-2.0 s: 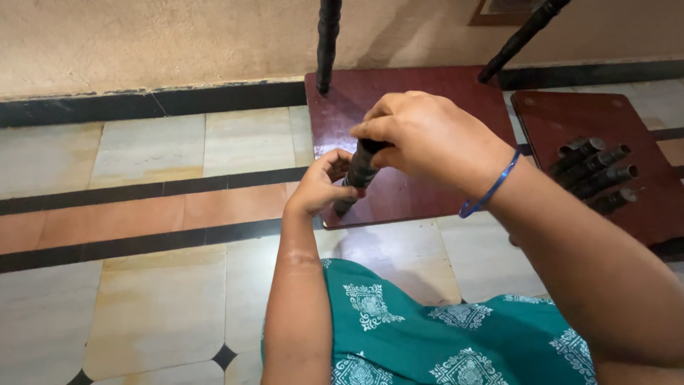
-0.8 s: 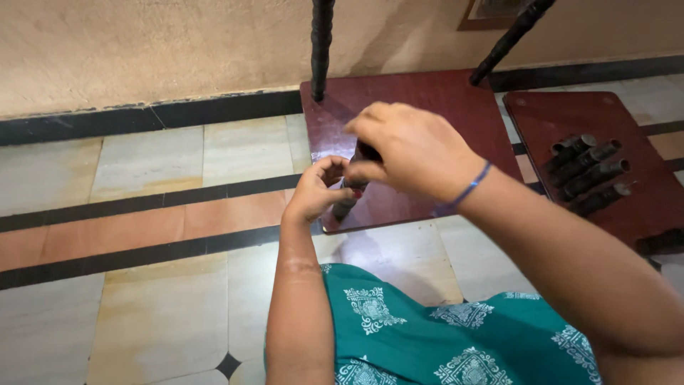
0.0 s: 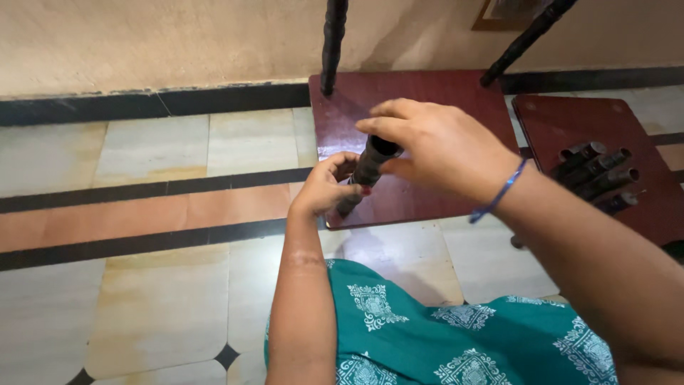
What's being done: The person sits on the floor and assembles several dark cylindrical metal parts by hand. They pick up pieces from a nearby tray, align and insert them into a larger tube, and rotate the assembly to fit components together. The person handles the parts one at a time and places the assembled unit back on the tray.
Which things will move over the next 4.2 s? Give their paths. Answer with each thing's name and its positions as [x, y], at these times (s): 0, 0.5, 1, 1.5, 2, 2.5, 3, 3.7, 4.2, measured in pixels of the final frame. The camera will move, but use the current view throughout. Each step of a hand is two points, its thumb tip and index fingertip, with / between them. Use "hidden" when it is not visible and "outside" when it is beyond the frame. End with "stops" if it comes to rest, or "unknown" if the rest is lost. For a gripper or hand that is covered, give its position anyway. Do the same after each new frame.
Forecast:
right hand: [386, 164]/[370, 127] [358, 142]/[406, 129] [379, 164]/[379, 124] [383, 168]/[365, 128] [362, 154]/[405, 140] [383, 170]/[374, 128] [382, 167]/[361, 125] [382, 166]/[368, 126] [362, 160]/[383, 125]

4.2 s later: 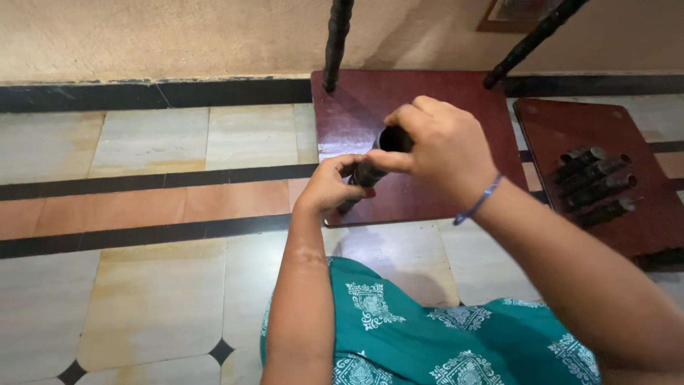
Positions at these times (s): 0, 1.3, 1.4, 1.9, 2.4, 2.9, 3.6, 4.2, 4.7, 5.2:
right hand: [368, 156]/[391, 122] [399, 169]/[375, 131] [398, 169]/[378, 129] [375, 154]/[415, 129] [401, 170]/[383, 126] [378, 164]/[388, 118] [364, 146]/[406, 131] [382, 165]/[384, 123] [390, 168]/[367, 133] [365, 146]/[396, 121]

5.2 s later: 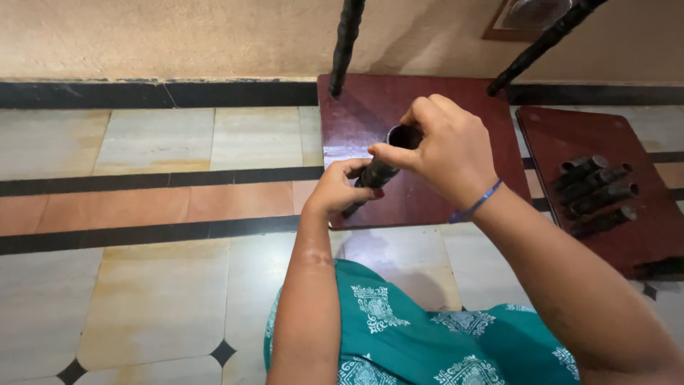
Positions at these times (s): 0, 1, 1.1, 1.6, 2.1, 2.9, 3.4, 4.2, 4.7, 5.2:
right hand: [377, 149]/[408, 126] [390, 172]/[397, 127] [405, 175]/[383, 134] [376, 159]/[405, 135] [427, 176]/[397, 138] [392, 171]/[389, 131] [402, 177]/[391, 136] [382, 160]/[396, 126] [392, 165]/[395, 128] [383, 159]/[401, 133]

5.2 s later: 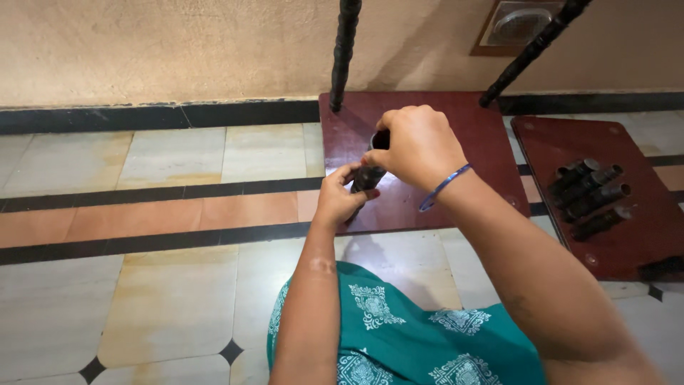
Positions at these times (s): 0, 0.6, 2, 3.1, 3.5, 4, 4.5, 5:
black ribbed tube leg: [368, 176] [371, 165] [356, 184] [364, 176] [362, 179] [389, 175] [392, 166] [391, 160]
short black cylindrical foot cap: [524, 249] [524, 249] [524, 249] [524, 249] [531, 247] [515, 231] [485, 132] [417, 137]
left hand: [378, 194]/[367, 167] [392, 171]/[370, 149] [393, 179]/[380, 174] [385, 178]/[375, 167] [380, 179]/[370, 172] [402, 178]/[390, 172] [420, 171]/[388, 143] [413, 165]/[384, 139]
right hand: [366, 159]/[383, 134] [387, 205]/[393, 174] [347, 210]/[345, 198] [544, 238]/[553, 226] [538, 238]/[546, 226] [521, 230]/[529, 223] [500, 145]/[499, 111] [431, 140]/[403, 123]

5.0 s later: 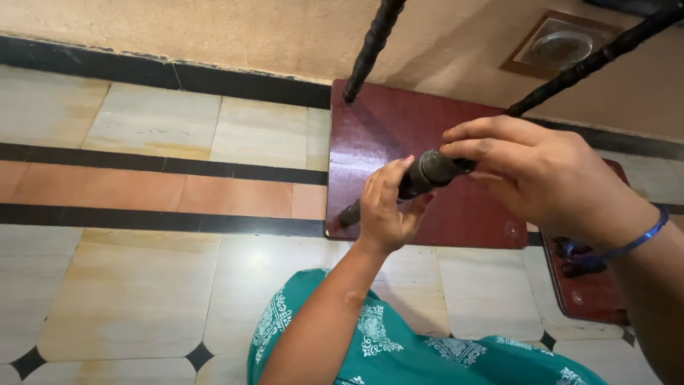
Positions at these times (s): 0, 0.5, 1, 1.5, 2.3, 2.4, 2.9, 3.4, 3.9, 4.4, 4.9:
short black cylindrical foot cap: [447, 165] [446, 167] [446, 165] [443, 168] [442, 163] [448, 165] [447, 167] [447, 167] [446, 169] [438, 171] [431, 165]
right hand: [474, 178]/[447, 152] [476, 176]/[448, 154] [460, 185]/[454, 143] [463, 184]/[447, 153] [446, 173]/[462, 146] [450, 188]/[449, 140] [450, 185]/[448, 139] [457, 184]/[449, 146] [458, 188]/[446, 146] [455, 192]/[443, 151] [433, 181]/[453, 151]

